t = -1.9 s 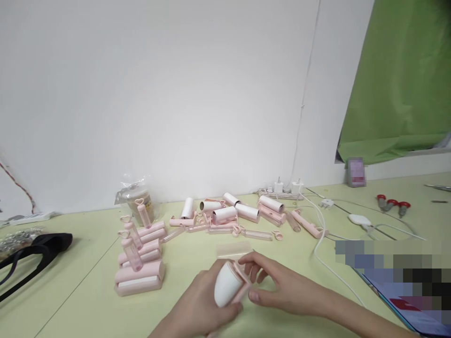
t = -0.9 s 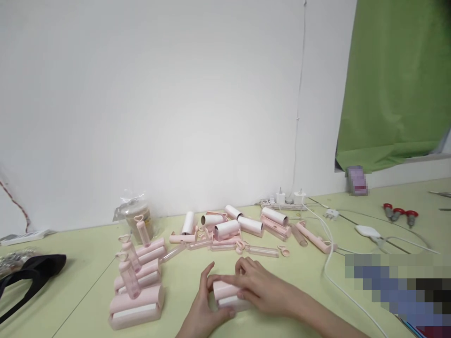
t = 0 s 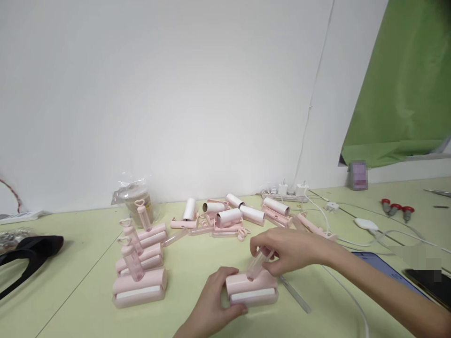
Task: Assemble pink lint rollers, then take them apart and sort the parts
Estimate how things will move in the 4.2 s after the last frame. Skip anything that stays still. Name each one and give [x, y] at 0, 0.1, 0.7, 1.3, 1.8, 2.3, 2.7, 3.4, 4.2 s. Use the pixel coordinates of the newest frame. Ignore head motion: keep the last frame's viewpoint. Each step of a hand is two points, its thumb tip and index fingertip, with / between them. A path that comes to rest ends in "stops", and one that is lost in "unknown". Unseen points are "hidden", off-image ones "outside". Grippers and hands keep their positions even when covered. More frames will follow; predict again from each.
pink lint roller head with white roll: [252, 284] [251, 284] [252, 285] [249, 286] [247, 285] [261, 290] [261, 288] [259, 288] [257, 287]
translucent pink roller cover: [254, 300] [253, 299] [254, 299] [252, 301] [250, 299] [263, 304] [262, 302] [259, 302] [261, 299]
translucent pink handle tube: [258, 263] [256, 264] [253, 266] [250, 268] [251, 260] [253, 257] [252, 257] [253, 262] [253, 264]
pink heart-shaped handle cap: [289, 240] [289, 240] [289, 240] [289, 240] [279, 237] [267, 234] [255, 231] [253, 239] [253, 242]
left hand: [243, 312]/[238, 275] [243, 311]/[238, 275] [244, 311]/[239, 275] [242, 309]/[237, 274] [241, 306]/[231, 264] [273, 268]/[260, 239] [271, 254]/[260, 260] [267, 261]/[264, 264] [256, 243]/[254, 248]
right hand: [273, 266]/[257, 260] [271, 267]/[254, 262] [267, 256]/[247, 266] [254, 272]/[246, 269] [247, 256]/[243, 238] [272, 233]/[276, 234] [251, 241]/[261, 238] [246, 250]/[247, 247] [250, 246]/[245, 253]

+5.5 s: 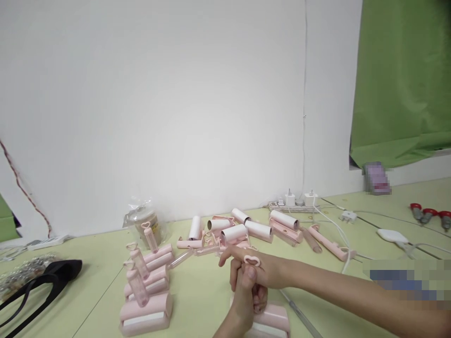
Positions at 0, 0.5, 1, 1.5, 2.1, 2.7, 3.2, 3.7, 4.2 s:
translucent pink roller cover: [268, 333] [258, 337] outside outside outside [271, 330] [271, 331] [270, 331] outside
translucent pink handle tube: [255, 287] [255, 290] [259, 295] [259, 296] [257, 290] [259, 292] [254, 294] [255, 289] [259, 284]
pink heart-shaped handle cap: [252, 262] [247, 264] [244, 272] [242, 272] [249, 268] [252, 264] [250, 263] [249, 262] [249, 266]
left hand: [248, 265]/[256, 292] [251, 259]/[253, 288] [255, 272]/[258, 285] [254, 267]/[257, 291] [249, 283]/[266, 294] [253, 270]/[258, 273] [248, 279]/[238, 290] [243, 266]/[258, 289] [267, 275]/[262, 270]
right hand: [240, 273]/[221, 269] [238, 272]/[231, 274] [234, 272]/[241, 275] [234, 275]/[243, 277] [237, 264]/[235, 269] [245, 269]/[233, 280] [246, 282]/[238, 289] [242, 266]/[231, 266] [251, 266]/[256, 264]

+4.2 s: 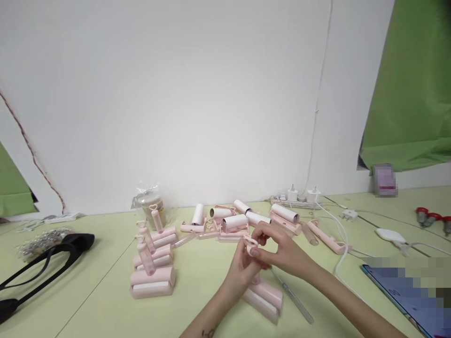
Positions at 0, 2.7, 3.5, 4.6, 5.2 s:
pink lint roller head with white roll: [265, 294] [178, 229] stops
translucent pink handle tube: [256, 265] [170, 214] stops
pink heart-shaped handle cap: [251, 244] [167, 203] stops
white lint roll: [235, 223] [234, 225] [253, 243] [263, 275] [275, 265]
translucent pink roller cover: [232, 236] [235, 238] [247, 237] [232, 268] [239, 276]
round pink end plug: hidden hidden hidden [246, 259] [256, 249]
round pink end plug: hidden hidden hidden [252, 272] [262, 265]
left hand: [266, 257]/[261, 252] [226, 279]/[227, 260] [230, 262]/[230, 249] [230, 266]/[218, 244] [237, 295]/[228, 254]
right hand: [251, 247]/[256, 246] [234, 222]/[232, 217] [250, 230]/[239, 242] [263, 255]/[253, 266] [274, 246]/[262, 256]

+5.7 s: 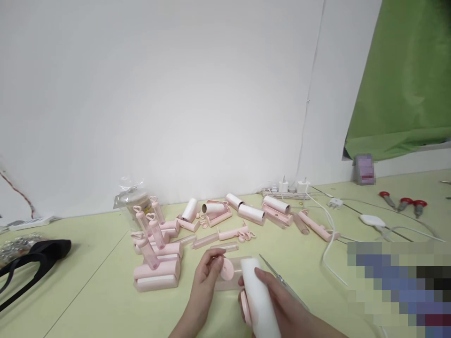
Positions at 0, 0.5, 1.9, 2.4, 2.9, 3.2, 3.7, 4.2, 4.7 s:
white lint roll: [259, 299] [254, 315] [245, 303] [241, 303] [232, 297] [211, 284] [201, 264] [238, 241] [230, 259]
round pink end plug: [226, 269] [238, 282] hidden hidden [229, 263] hidden hidden hidden hidden
round pink end plug: [245, 307] [243, 337] [255, 324] [250, 336] [223, 319] [211, 311] [204, 279] [247, 264] hidden
pink roller holder frame: [233, 234] [233, 234] [233, 234] [233, 234] [233, 234] [226, 235] [241, 218] [256, 243] [245, 264]
left hand: [223, 259]/[225, 254] [234, 268]/[250, 275] [224, 262]/[233, 272] [224, 264]/[237, 274] [223, 262]/[246, 284] [206, 251]/[218, 257] [199, 238]/[203, 239] [228, 218]/[232, 215] [248, 240]/[232, 221]
right hand: [253, 267]/[241, 284] [241, 288]/[240, 319] [254, 323]/[249, 320] outside/[243, 337] unknown

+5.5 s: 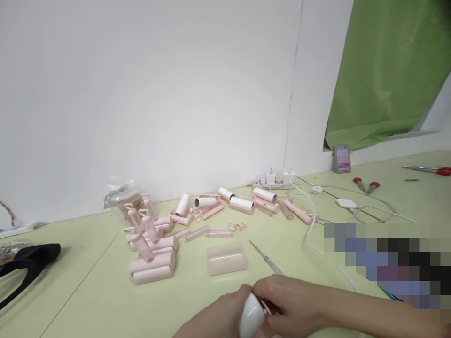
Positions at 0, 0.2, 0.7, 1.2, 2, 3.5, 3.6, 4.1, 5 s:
white lint roll: [251, 316] [252, 318] [219, 279] [223, 229] [239, 270] [242, 275] [242, 275] [241, 274] [238, 273]
translucent pink roller cover: [227, 259] [227, 259] [227, 259] [228, 260] [240, 274] stops
pink roller holder frame: [266, 310] [267, 316] [232, 278] [232, 224] [238, 259] [240, 264] [240, 264] [239, 263] [234, 263]
left hand: outside/[259, 313] outside/[256, 311] [237, 273]/[221, 243] [220, 262]/[203, 224] [231, 280]/[229, 253] [235, 285]/[227, 251] [235, 285]/[227, 252] [235, 284]/[230, 254] [234, 284]/[229, 259]
right hand: [280, 320]/[275, 326] [278, 319]/[270, 326] [239, 283]/[232, 266] [226, 224]/[220, 215] [255, 208]/[251, 209] [251, 249]/[239, 246] [247, 248]/[238, 245] [232, 245]/[237, 245] [231, 237]/[239, 243]

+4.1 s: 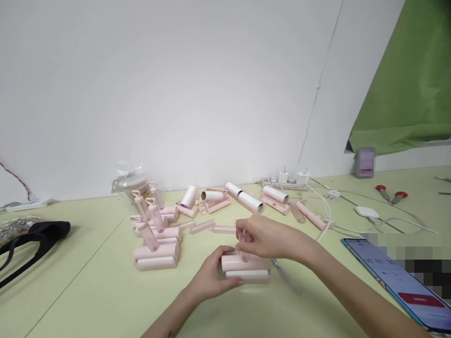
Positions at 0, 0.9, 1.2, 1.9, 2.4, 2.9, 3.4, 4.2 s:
pink heart-shaped handle cap: [248, 225] [248, 225] [248, 225] [260, 213] [248, 228] [245, 228] [245, 225] [239, 229]
left hand: [240, 283]/[236, 252] [239, 284]/[235, 257] [236, 286]/[234, 258] [255, 233]/[253, 232] [232, 222]/[250, 248] [231, 221]/[255, 239] [226, 222]/[252, 237] [235, 225]/[243, 243]
right hand: [242, 245]/[247, 246] [240, 236]/[248, 243] [250, 210]/[246, 208] [251, 223]/[254, 213] [250, 235]/[249, 231] [245, 233]/[244, 243] [235, 225]/[237, 239] [232, 232]/[220, 238]

